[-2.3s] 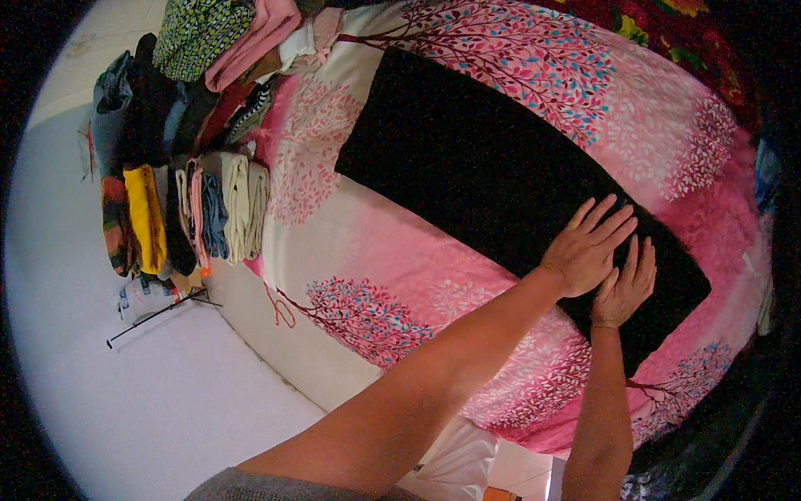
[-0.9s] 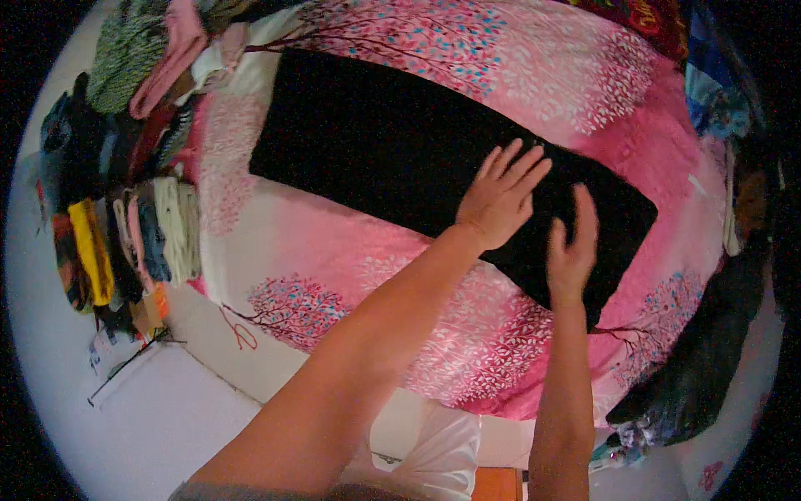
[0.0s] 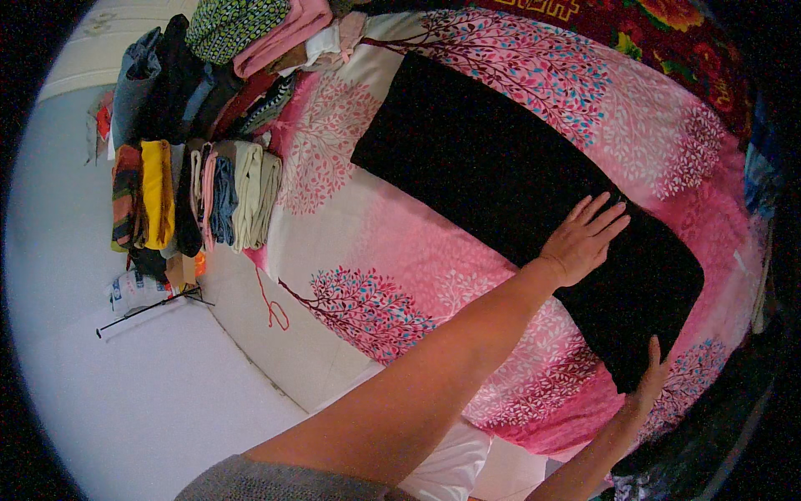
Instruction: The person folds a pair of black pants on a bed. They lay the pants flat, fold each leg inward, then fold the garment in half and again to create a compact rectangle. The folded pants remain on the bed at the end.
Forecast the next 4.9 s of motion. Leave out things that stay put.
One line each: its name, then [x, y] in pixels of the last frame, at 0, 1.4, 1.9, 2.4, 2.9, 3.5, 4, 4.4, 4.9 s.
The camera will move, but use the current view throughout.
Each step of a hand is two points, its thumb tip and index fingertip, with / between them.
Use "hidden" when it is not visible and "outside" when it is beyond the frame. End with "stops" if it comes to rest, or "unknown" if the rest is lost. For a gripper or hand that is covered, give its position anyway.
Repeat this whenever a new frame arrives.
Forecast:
black pants: [532, 198] [504, 162] [498, 166] [498, 166] [498, 166] [519, 221] [500, 207] [510, 207] [515, 204]
right hand: [656, 339]/[664, 334] [566, 184]/[588, 157] [525, 194]/[545, 161] [498, 210]/[514, 176] [572, 227]/[593, 224] [577, 305]/[598, 288] [483, 238]/[508, 223] [479, 198]/[479, 191] [488, 201]/[486, 194]

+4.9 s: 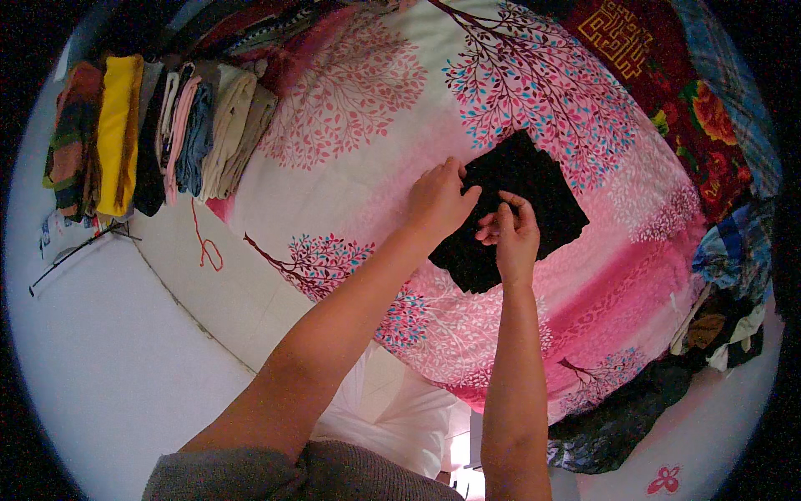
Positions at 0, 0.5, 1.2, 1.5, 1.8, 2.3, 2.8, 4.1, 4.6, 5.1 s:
black pants: [507, 200] [508, 203] [510, 203] [508, 202] [507, 201] [507, 204] [494, 212] [500, 214] [492, 211] [498, 213]
left hand: [473, 188]/[458, 175] [470, 181]/[467, 169] [472, 181]/[465, 169] [469, 182]/[462, 170] [470, 179]/[465, 169] [467, 220]/[449, 191] [430, 249]/[430, 230] [469, 202]/[459, 177] [447, 175]/[448, 171] [493, 197]/[476, 169]
right hand: [502, 204]/[499, 195] [504, 204]/[499, 196] [502, 198]/[497, 193] [502, 199]/[497, 193] [501, 199]/[496, 194] [504, 205]/[501, 195] [528, 183]/[541, 153] [525, 187]/[539, 157] stops

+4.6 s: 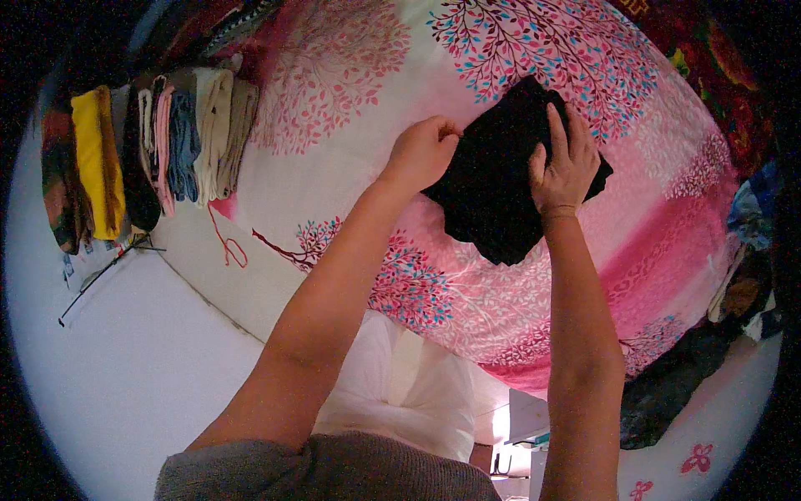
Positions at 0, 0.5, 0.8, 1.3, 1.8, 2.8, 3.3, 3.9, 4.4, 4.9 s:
left hand: [454, 138]/[455, 134] [507, 156]/[485, 128] [517, 176]/[528, 122] [551, 245]/[567, 191] [509, 240]/[519, 219] [498, 222]/[485, 181] [492, 213]/[485, 172] [496, 246]/[494, 199] [502, 252]/[496, 201] [503, 240]/[474, 183]
right hand: [539, 143]/[551, 105] [538, 144]/[551, 106] [547, 148]/[564, 114] [574, 191]/[574, 188] [569, 202]/[572, 194] [572, 206]/[575, 192] [573, 205]/[575, 190] [572, 204]/[576, 189] [575, 209]/[575, 195] [555, 222]/[550, 202]

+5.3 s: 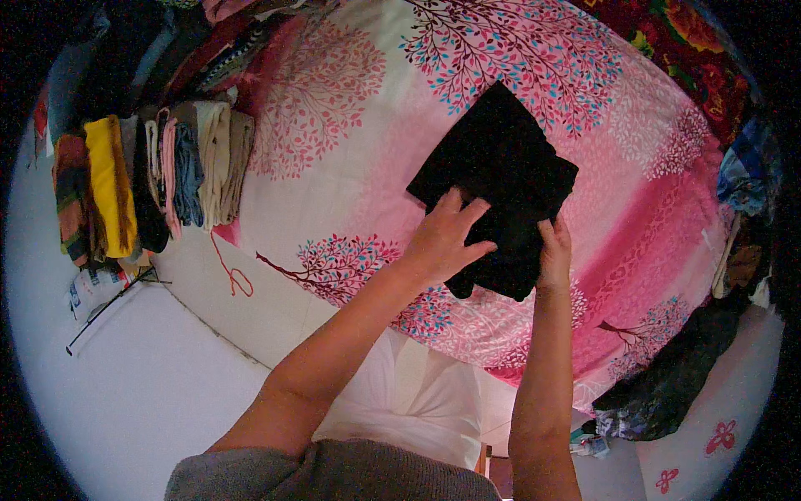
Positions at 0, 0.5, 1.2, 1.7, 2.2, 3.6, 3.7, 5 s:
black pants: [498, 188] [493, 186] [489, 185] [512, 201] [522, 204] [543, 228] [544, 226] [554, 237]
left hand: [490, 248]/[480, 199] [483, 225]/[465, 185] [475, 238]/[443, 185] [417, 168]/[416, 152] [442, 162]/[423, 140] [459, 144]/[452, 130] [459, 144]/[453, 131] [464, 128]/[465, 115]
right hand: [539, 216]/[537, 196] [527, 211]/[535, 192] [504, 219]/[524, 200] [597, 281]/[605, 275] [469, 197]/[522, 174] [580, 274]/[624, 271] [579, 273]/[624, 270] [651, 404]/[653, 403]

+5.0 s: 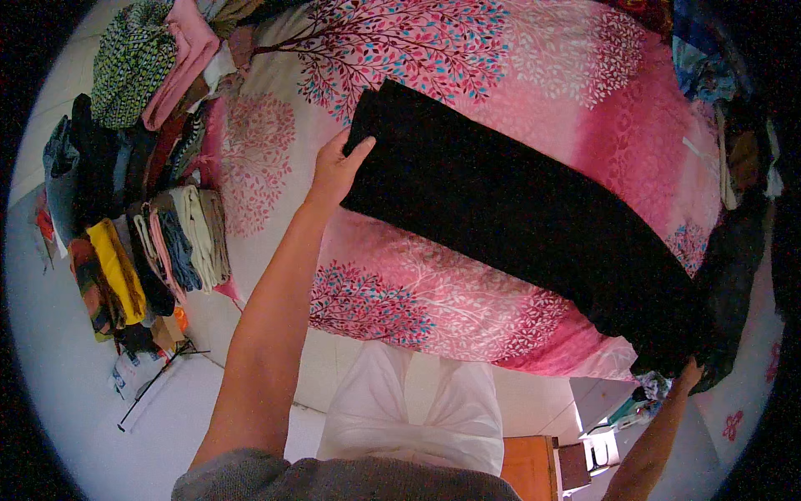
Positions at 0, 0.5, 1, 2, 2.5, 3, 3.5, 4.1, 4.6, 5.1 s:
black pants: [526, 210] [525, 207] [478, 197] [447, 188] [447, 188] [447, 188] [447, 188] [447, 188] [494, 194] [479, 209]
left hand: [372, 141]/[374, 129] [351, 126]/[336, 110] [255, 139]/[242, 131] [269, 132]/[236, 116] [430, 187]/[445, 152] [295, 134]/[283, 102] [283, 116]/[275, 91] [405, 210]/[416, 181] [408, 212]/[419, 182] [414, 215]/[422, 185]
right hand: [696, 349]/[699, 347] [694, 352]/[696, 347] [675, 302]/[685, 290] [546, 259]/[555, 229] [543, 209]/[545, 180] [537, 216]/[541, 184] [533, 209]/[536, 176] [632, 317]/[636, 312] [653, 295]/[649, 287] [621, 298]/[649, 302]

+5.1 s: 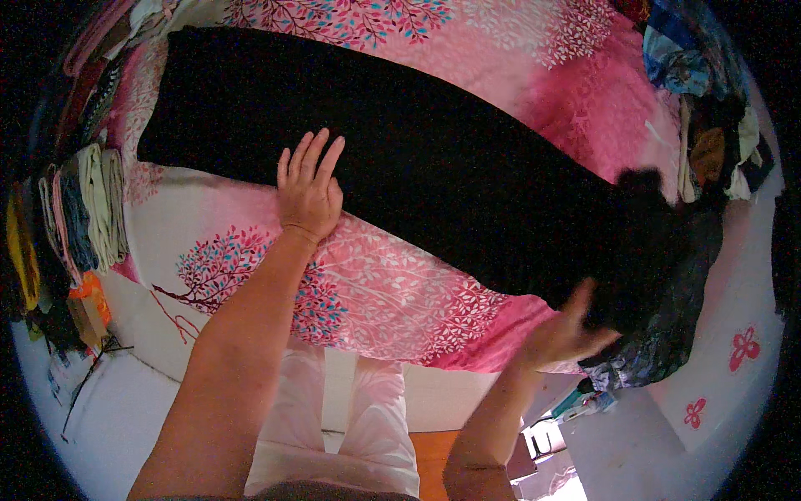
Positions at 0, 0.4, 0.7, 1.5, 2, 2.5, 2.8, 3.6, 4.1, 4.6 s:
black pants: [407, 157] [361, 138] [361, 138] [365, 136] [262, 107] [304, 108] [302, 110] [330, 131] [378, 161] [363, 166]
left hand: [329, 176]/[341, 138] [329, 179]/[341, 139] [333, 178]/[346, 138] [344, 179]/[354, 141] [357, 182]/[347, 142] [369, 188]/[361, 157] [365, 212]/[352, 182] [375, 198]/[376, 215] [258, 211]/[249, 205] [233, 173]/[211, 171]
right hand: [585, 282]/[619, 287] [502, 234]/[528, 207] [492, 216]/[517, 182] [571, 233]/[594, 219] [234, 166]/[255, 107] [391, 136]/[407, 129] [442, 167]/[445, 164] [424, 185]/[446, 160] [482, 228]/[487, 216] [462, 208]/[466, 212]

